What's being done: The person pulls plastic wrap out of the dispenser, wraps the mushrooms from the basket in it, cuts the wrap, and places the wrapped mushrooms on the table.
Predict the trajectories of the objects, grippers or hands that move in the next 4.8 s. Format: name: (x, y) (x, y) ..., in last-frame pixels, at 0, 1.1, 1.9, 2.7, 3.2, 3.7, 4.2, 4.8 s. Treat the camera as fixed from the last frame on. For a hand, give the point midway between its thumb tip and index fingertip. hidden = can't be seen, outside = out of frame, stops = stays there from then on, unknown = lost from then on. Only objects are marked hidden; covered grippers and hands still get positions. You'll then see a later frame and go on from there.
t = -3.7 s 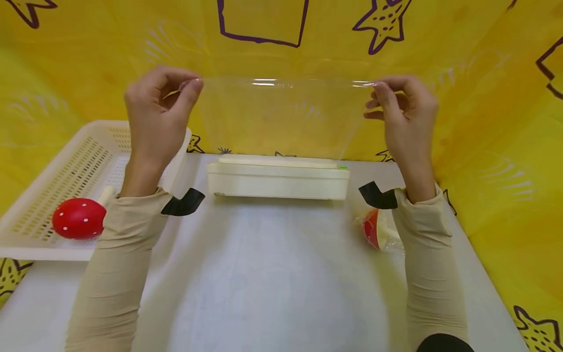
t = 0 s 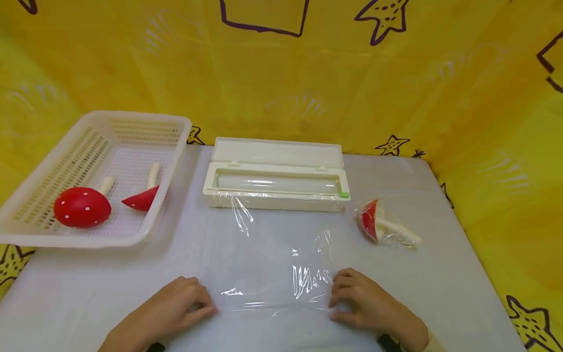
red toy mushroom with white stem: (147, 194) (147, 193) (139, 186) (192, 188) (223, 206) (252, 229) (267, 250) (265, 253)
left hand: (209, 320) (135, 199) (121, 197) (164, 211) (200, 226) (227, 249) (242, 265) (237, 259)
right hand: (329, 317) (327, 315) (326, 306) (326, 302) (324, 303) (324, 302) (324, 300) (325, 295)

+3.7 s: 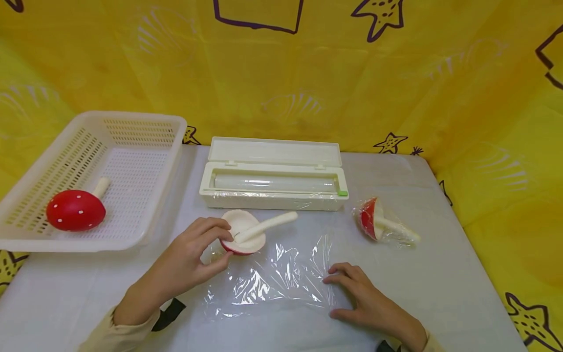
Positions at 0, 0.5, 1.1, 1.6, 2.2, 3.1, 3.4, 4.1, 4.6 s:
clear plastic wrap sheet: (274, 264) (274, 264) (274, 264) (274, 264) (275, 266) (273, 246) (272, 237) (274, 234) (273, 232)
red toy mushroom with white stem: (250, 231) (265, 251) (263, 254) (263, 254) (263, 254) (264, 249) (263, 243) stops
left hand: (224, 251) (240, 267) (235, 261) (204, 310) (209, 295) (214, 272) (216, 255) (233, 236) (237, 226)
right hand: (324, 302) (324, 300) (324, 296) (323, 311) (323, 315) (316, 285) (317, 262) (301, 235) (290, 239)

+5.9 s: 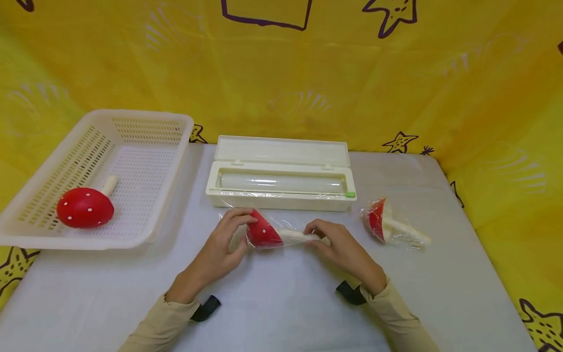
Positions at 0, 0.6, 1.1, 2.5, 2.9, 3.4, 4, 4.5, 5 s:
clear plastic wrap sheet: (281, 227) (284, 225) (285, 225) (291, 201) (293, 200) (289, 197) (289, 193) (291, 178) (292, 179)
red toy mushroom with white stem: (272, 233) (270, 232) (268, 232) (276, 201) (280, 197) (275, 192) (274, 186) (276, 170) (276, 171)
left hand: (247, 231) (255, 234) (255, 234) (264, 200) (271, 195) (267, 193) (263, 186) (264, 168) (260, 171)
right hand: (302, 244) (301, 252) (298, 255) (307, 208) (307, 209) (307, 201) (309, 194) (312, 178) (314, 179)

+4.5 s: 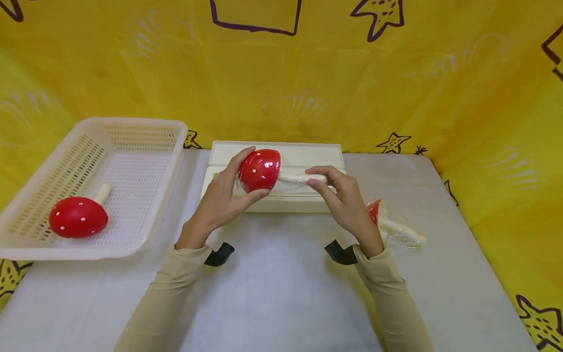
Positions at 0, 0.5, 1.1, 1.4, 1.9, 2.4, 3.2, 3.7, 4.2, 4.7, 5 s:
clear plastic wrap sheet: (285, 181) (285, 182) (289, 215) (291, 220) (292, 221) (292, 223) (295, 224) (297, 224) (307, 228) stops
red toy mushroom with white stem: (270, 173) (270, 175) (276, 215) (279, 227) stops
left hand: (257, 171) (254, 174) (263, 216) (266, 229) (267, 227) (266, 228) (264, 227) (264, 223) (295, 204) (322, 194) (333, 195)
right hand: (305, 180) (307, 182) (304, 225) (303, 240) (300, 242) (311, 231) (334, 192) (335, 194) (335, 194) (336, 190) (338, 190)

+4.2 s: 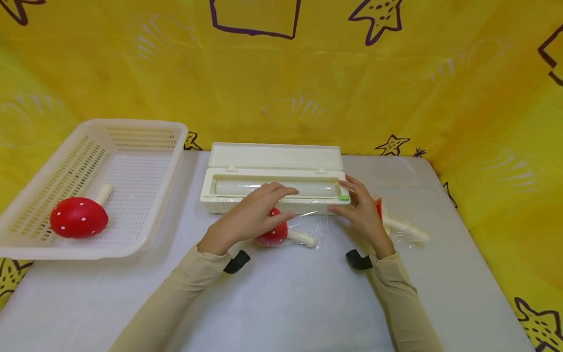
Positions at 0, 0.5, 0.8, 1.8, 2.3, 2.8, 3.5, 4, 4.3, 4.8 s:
left hand: (293, 206) (320, 196) (331, 197) (337, 198) (332, 197) (317, 197) (278, 197) (248, 197) (231, 196) (208, 197)

